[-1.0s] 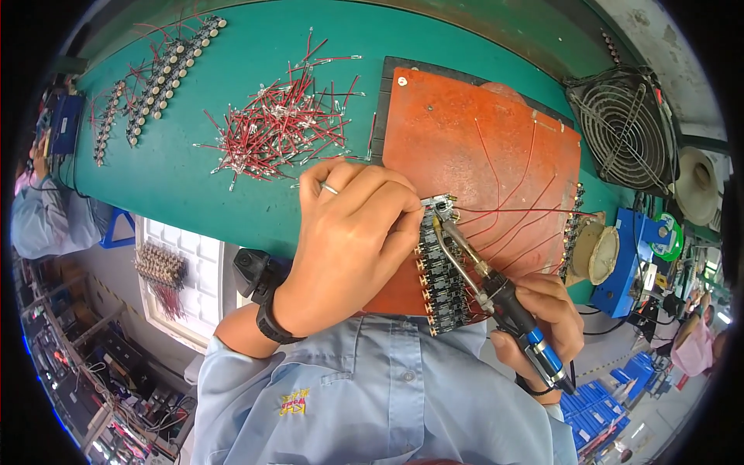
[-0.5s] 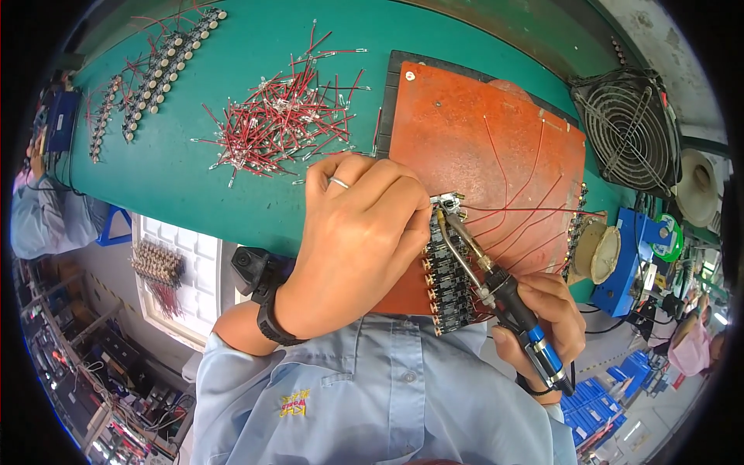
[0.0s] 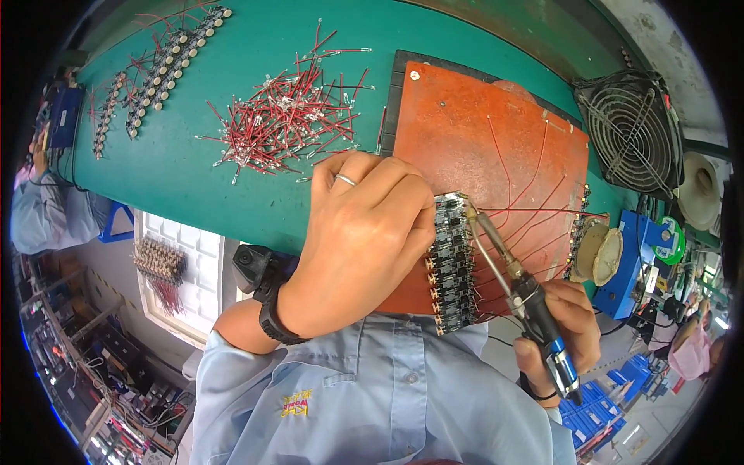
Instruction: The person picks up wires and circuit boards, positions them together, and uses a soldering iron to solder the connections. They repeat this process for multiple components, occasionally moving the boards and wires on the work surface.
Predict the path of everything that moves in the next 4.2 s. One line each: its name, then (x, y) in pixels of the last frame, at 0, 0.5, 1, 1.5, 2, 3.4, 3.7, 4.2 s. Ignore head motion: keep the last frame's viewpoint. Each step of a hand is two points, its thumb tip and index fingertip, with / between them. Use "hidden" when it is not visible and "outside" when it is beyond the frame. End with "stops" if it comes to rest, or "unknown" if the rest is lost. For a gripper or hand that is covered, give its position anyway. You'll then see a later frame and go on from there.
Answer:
black and blue soldering iron: (530, 302) (551, 283) (539, 283) (533, 270) (531, 272) (513, 311) (508, 315) (564, 313)
short red wire with metal terminal: (417, 206) (398, 209) (398, 209) (398, 209) (398, 209) hidden hidden hidden
short red wire with metal terminal: hidden (349, 155) (331, 168) (472, 295) (482, 302) hidden (436, 224) hidden
left hand: (413, 212)/(415, 209) (341, 190)/(332, 184) (319, 180)/(318, 173) (447, 294)/(460, 288) (457, 301)/(465, 297) unknown
right hand: (497, 347)/(539, 304) (531, 327)/(569, 276) (514, 320)/(553, 265) (499, 311)/(533, 260) (493, 308)/(525, 261) (494, 342)/(524, 299) (489, 346)/(523, 302) (534, 350)/(577, 293)

